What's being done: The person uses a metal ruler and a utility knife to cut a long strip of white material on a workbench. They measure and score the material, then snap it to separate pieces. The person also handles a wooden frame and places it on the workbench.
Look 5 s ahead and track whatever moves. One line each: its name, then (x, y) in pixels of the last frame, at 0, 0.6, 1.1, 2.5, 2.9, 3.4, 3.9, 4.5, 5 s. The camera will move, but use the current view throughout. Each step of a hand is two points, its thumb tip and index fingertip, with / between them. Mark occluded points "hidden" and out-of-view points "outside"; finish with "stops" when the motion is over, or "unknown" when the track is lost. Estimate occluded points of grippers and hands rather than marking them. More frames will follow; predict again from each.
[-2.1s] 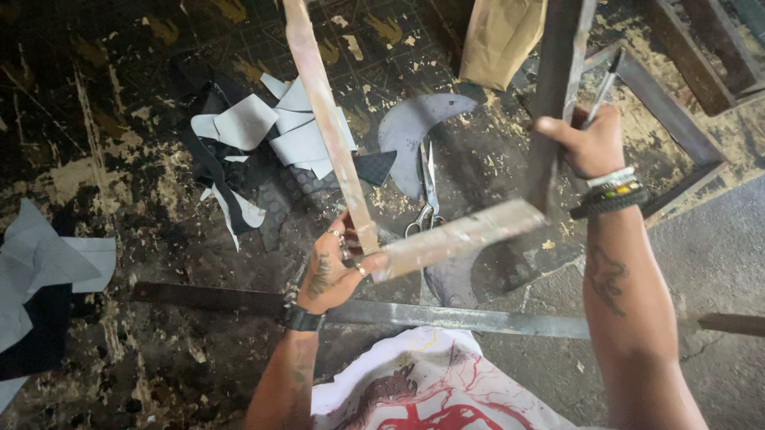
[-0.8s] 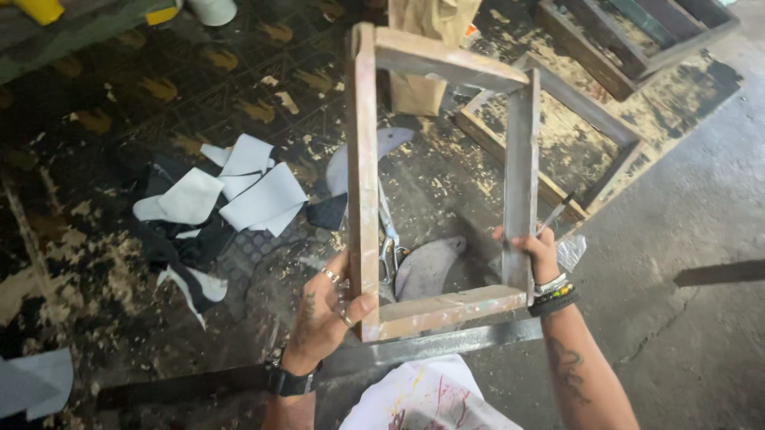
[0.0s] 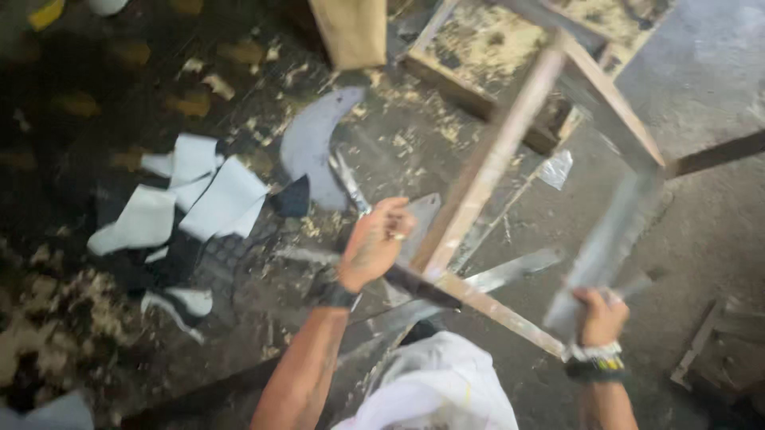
large pale wooden frame: (544, 203) (678, 180) (555, 112) (503, 119) (510, 129) (508, 119) (506, 130) (500, 120) (594, 37)
smaller dark wooden frame: (508, 66) (505, 73) (438, 222) (404, 237) stops
slim silver pen: (633, 287) (751, 285) (633, 170) (561, 114) (566, 124) (600, 109) (586, 57) hidden hidden
left hand: (410, 221)/(405, 201) (485, 165)/(487, 156) (418, 320)/(427, 302) (432, 153)/(402, 119) (429, 161)/(403, 124) (421, 134)/(403, 124) (420, 100)/(406, 109) (421, 119)/(409, 106) (450, 85)/(456, 31)
right hand: (585, 291)/(579, 295) (685, 279)/(680, 271) (586, 179)/(589, 185) (567, 134)/(589, 107) (570, 141)/(588, 112) (584, 120)/(610, 112) (588, 72)/(601, 85) (580, 84)/(602, 73) unknown

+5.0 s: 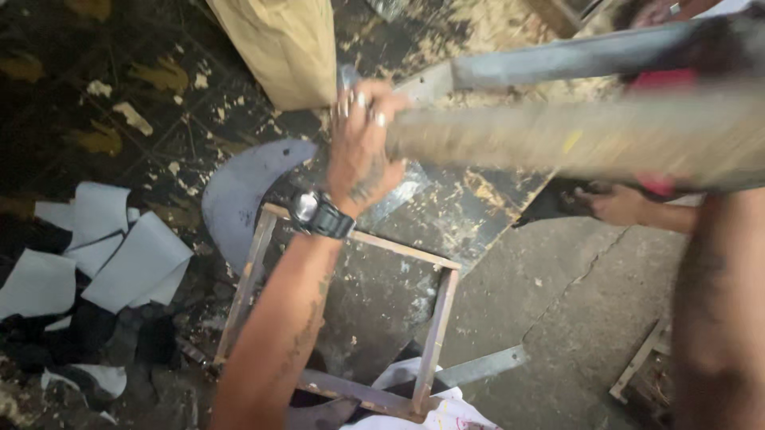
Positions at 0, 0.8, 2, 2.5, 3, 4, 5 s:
large pale wooden frame: (562, 107) (481, 175) (479, 110) (479, 110) hidden hidden hidden
smaller dark wooden frame: (341, 311) (341, 311) (405, 244) (492, 120) (434, 157) hidden hidden
long metal ruler: (454, 375) (454, 375) (454, 375) (454, 375) (454, 375) (454, 375) (290, 388)
slim silver pen: hidden (546, 262) hidden (604, 187) hidden hidden (357, 248)
smaller gray crescent template: hidden hidden (319, 374) (319, 374) (319, 374) (326, 357) (328, 226)
left hand: (400, 154)/(404, 104) (376, 187)/(375, 181) (260, 291)/(236, 274) (258, 366)/(248, 357) outside (261, 410)/(253, 398) (210, 407)/(202, 404)

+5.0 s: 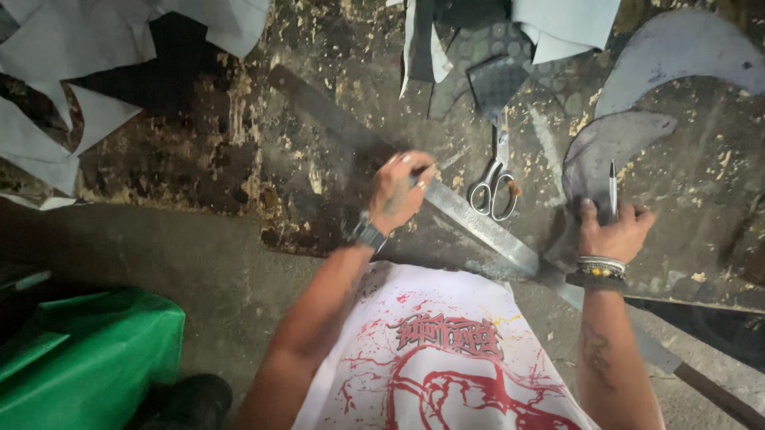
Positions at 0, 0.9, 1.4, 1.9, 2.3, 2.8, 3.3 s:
slim silver pen: (613, 191) (607, 191) (605, 191) (607, 190) (613, 186) (563, 237) (562, 261)
long white strip of material: (568, 21) (569, 7) (567, 15) (521, 154) (448, 210) (364, 144) (279, 117)
left hand: (430, 169)/(430, 160) (518, 32)/outside (524, 23)/(531, 2) (486, 189)/(479, 178) (427, 229)/(417, 217) (356, 184)/(314, 118) (325, 156)/(309, 133)
right hand: (585, 207)/(615, 207) (573, 204)/(611, 203) (573, 203)/(612, 202) (575, 203)/(613, 201) (579, 203)/(620, 201) (547, 254)/(577, 233) (561, 289)/(575, 256)

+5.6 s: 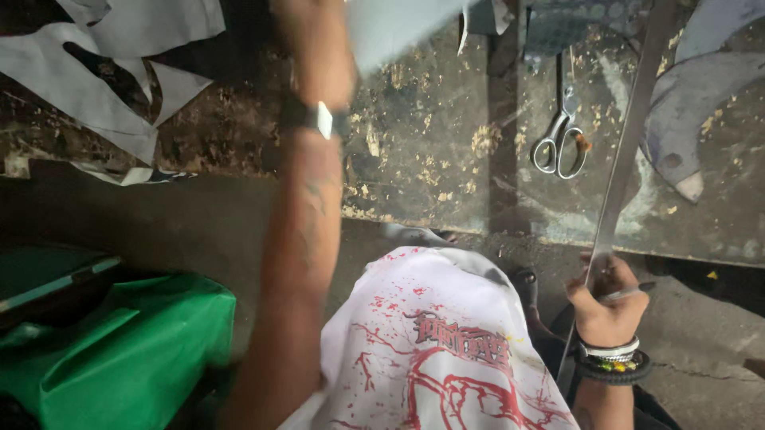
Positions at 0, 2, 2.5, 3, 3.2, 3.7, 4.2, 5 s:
long metal ruler: (628, 155) (422, 175) (426, 178) (402, 157) (389, 103) (387, 110) (351, 117) (348, 122)
slim silver pen: (626, 291) (410, 211) (458, 289) (438, 275) (421, 259) (437, 278) (490, 235) (487, 192)
long white strip of material: (394, 26) hidden hidden (413, 93) (385, 36) (370, 24) (359, 30) (357, 43)
right hand: (574, 282)/(584, 260) (410, 220)/(435, 199) (445, 289)/(469, 277) (426, 281)/(450, 274) (427, 274)/(447, 267) (435, 278)/(462, 276) (497, 228)/(504, 237) (503, 196)/(505, 215)

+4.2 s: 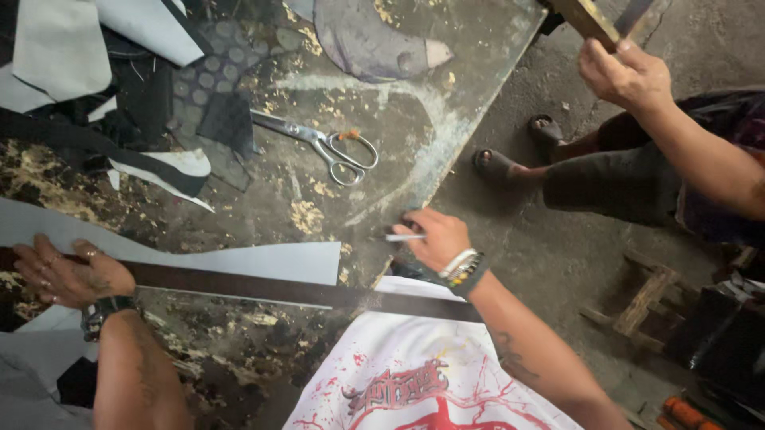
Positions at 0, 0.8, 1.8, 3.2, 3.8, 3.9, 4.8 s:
long metal ruler: (245, 287) (248, 290) (259, 284) (262, 274) (310, 274) (304, 274) (311, 183)
slim silver pen: (400, 238) (361, 220) (351, 211) (496, 131) (489, 237) (457, 276) (460, 276)
long white strip of material: (161, 259) (173, 263) (167, 255) (172, 247) (200, 245) stops
left hand: (63, 234)/(29, 222) (74, 239)/(39, 236) (67, 240)/(28, 235) (73, 232)/(36, 232) (78, 228)/(37, 218) (85, 232)/(40, 223) (94, 242)/(65, 250)
right hand: (397, 230)/(409, 223) (371, 207)/(390, 213) (363, 199)/(381, 206) (504, 151)/(534, 89) (480, 237)/(488, 212) (446, 283)/(449, 250) (448, 274)/(454, 255)

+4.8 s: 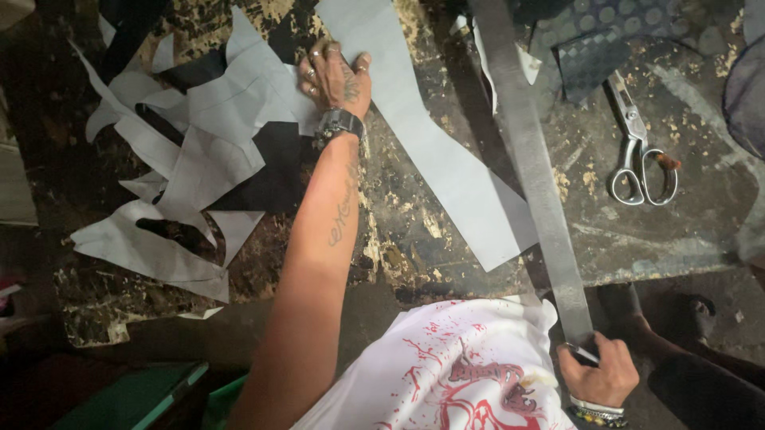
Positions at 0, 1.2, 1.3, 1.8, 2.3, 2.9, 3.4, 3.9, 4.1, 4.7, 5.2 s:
long metal ruler: (532, 167) (570, 173) (559, 169) (502, 178) (535, 179) (489, 191) (478, 193) stops
slim silver pen: (581, 354) (589, 364) (585, 364) (563, 358) (578, 359) (568, 349) (551, 345) (556, 351) (557, 350) (542, 308) (498, 256)
long white strip of material: (418, 129) (431, 121) (435, 106) (428, 98) (441, 111) (471, 149) (469, 144) stops
left hand: (367, 59)/(346, 46) (369, 24)/(363, 16) (371, 19)/(355, 9) (428, 118)/(410, 64) (459, 179)/(439, 121) (450, 166)/(432, 119) (437, 153)/(426, 113) (431, 151)/(425, 118) (432, 149)/(426, 118) (434, 138)/(423, 100) (424, 51)/(413, 10)
right hand: (568, 341)/(595, 334) (568, 351)/(594, 345) (564, 349)/(591, 345) (548, 349)/(571, 339) (562, 343)/(586, 335) (556, 346)/(580, 330) (542, 342)/(562, 316) (548, 350)/(568, 323) (548, 348)/(567, 322) (533, 304)/(559, 279) (493, 264)/(520, 234)

